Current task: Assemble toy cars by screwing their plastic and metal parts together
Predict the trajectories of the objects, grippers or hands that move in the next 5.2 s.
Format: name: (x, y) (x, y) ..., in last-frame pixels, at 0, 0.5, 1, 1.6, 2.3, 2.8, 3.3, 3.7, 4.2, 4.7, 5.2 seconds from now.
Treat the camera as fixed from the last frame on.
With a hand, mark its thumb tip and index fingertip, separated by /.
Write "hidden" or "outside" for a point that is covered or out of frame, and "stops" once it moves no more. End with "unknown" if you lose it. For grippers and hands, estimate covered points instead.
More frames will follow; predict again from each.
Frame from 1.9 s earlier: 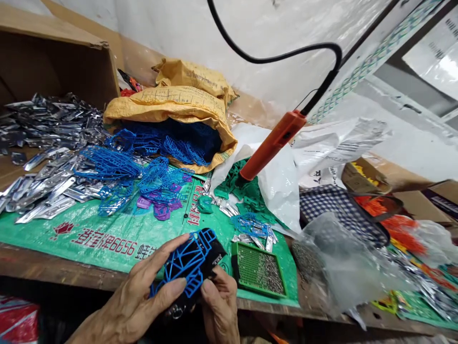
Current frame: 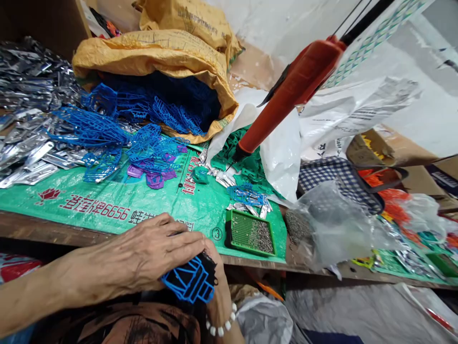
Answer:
blue plastic car cage frame: (188, 278) (180, 213) (183, 217) (182, 217) (175, 217) (177, 215) (179, 215) (178, 217) (176, 225) (163, 216) (162, 223)
black toy car chassis: (203, 269) (182, 220) (186, 223) (184, 222) (180, 226) hidden hidden hidden hidden (170, 229) (168, 235)
shiny green car hood: (201, 175) (201, 175) (199, 176) (197, 189) (193, 211) (190, 214) (193, 216) (192, 217) (193, 227) (193, 210) (198, 206)
left hand: (168, 266)/(208, 250) (173, 224)/(181, 198) (173, 230)/(182, 202) (175, 230)/(184, 200) (175, 227)/(188, 195) (174, 225)/(196, 211) (175, 227)/(198, 212) (175, 228)/(198, 214) (174, 237)/(198, 221) (173, 224)/(187, 205) (178, 216)/(186, 213)

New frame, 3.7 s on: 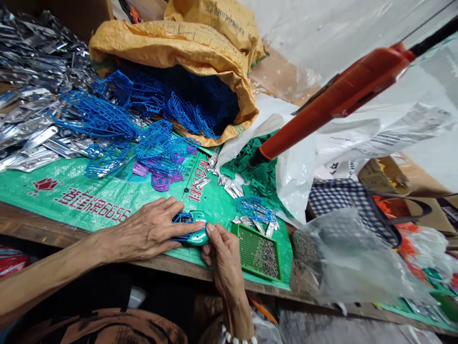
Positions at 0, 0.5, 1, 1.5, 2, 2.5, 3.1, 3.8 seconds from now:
blue plastic car cage frame: (182, 226) (179, 236) (166, 225) (166, 236) (167, 235) (171, 223) (185, 224) (184, 223)
black toy car chassis: hidden hidden (173, 240) (171, 251) (169, 253) (169, 236) hidden hidden
shiny green car hood: (197, 228) (199, 240) (204, 223) (214, 223) (216, 229) (209, 216) (199, 224) (199, 224)
left hand: (176, 238)/(203, 227) (174, 248)/(204, 235) (177, 237)/(192, 213) (185, 230)/(191, 224) (183, 230)/(186, 226) (184, 220)/(188, 214) (182, 236)/(205, 225) (180, 233)/(204, 225)
right hand: (206, 224)/(209, 239) (204, 232)/(208, 253) (219, 240)/(220, 227) (200, 229)/(206, 234) (199, 233)/(203, 236) (205, 226)/(206, 206) (216, 204)/(211, 197) (242, 212)/(239, 200)

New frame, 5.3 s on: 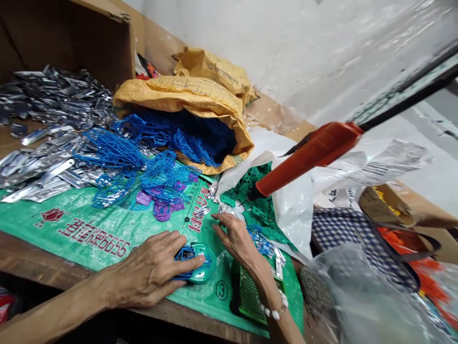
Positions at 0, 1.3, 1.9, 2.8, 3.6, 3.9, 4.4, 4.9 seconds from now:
blue plastic car cage frame: (184, 261) (183, 261) (176, 260) (163, 265) (164, 266) (160, 270) (184, 266) (184, 266)
shiny green car hood: (203, 263) (201, 260) (203, 263) (199, 272) (196, 265) (194, 262) (204, 264) (202, 266)
purple car roof panel: hidden (220, 239) (223, 241) (172, 259) (174, 259) (175, 261) stops
left hand: (180, 274)/(204, 260) (181, 274)/(201, 255) (168, 273)/(185, 230) (171, 276)/(184, 221) (172, 277)/(185, 224) (164, 272)/(180, 256) (170, 270)/(176, 269) (177, 267)/(177, 266)
right hand: (215, 225)/(209, 217) (220, 249)/(212, 239) (216, 249)/(217, 231) (175, 272)/(171, 258) (169, 275)/(173, 257) (175, 265)/(180, 243) (189, 280)/(199, 238) (190, 283)/(196, 246)

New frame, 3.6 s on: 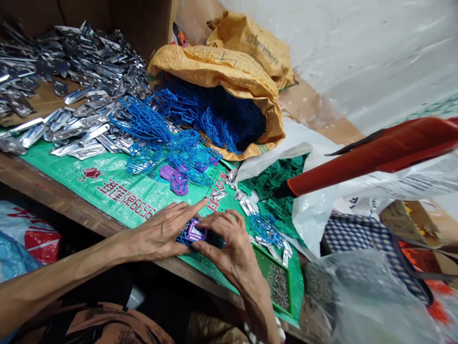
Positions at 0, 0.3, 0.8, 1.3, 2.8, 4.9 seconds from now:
blue plastic car cage frame: (185, 234) (184, 237) (205, 238) (204, 238) (205, 237) (207, 246)
shiny green car hood: (215, 239) (215, 236) (223, 240) (220, 242) (220, 242) (221, 250)
left hand: (190, 245)/(209, 201) (186, 240)/(204, 229) (192, 239)/(198, 239) (199, 237)/(199, 237) (206, 235)/(208, 235) (200, 242)/(229, 231)
right hand: (190, 243)/(195, 228) (196, 236)/(203, 217) (208, 251)/(221, 217) (208, 253)/(215, 223) (207, 253)/(215, 224) unknown

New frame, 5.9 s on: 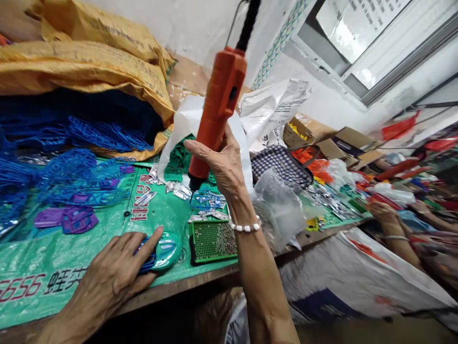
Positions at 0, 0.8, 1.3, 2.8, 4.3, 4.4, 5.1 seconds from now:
orange electric screwdriver: (227, 132) (276, 179) (271, 183) (267, 182) (268, 176) (274, 176) (272, 178)
left hand: (146, 257)/(163, 230) (150, 261)/(160, 231) (149, 262)/(158, 232) (152, 264)/(162, 230) stops

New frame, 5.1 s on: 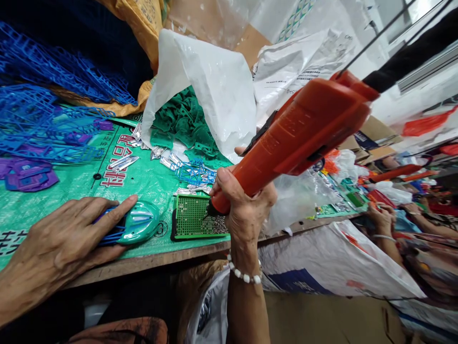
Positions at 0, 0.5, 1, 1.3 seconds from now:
right hand: (217, 168)/(225, 176) (220, 170)/(230, 163) (214, 171)/(224, 174) (215, 172)/(224, 176)

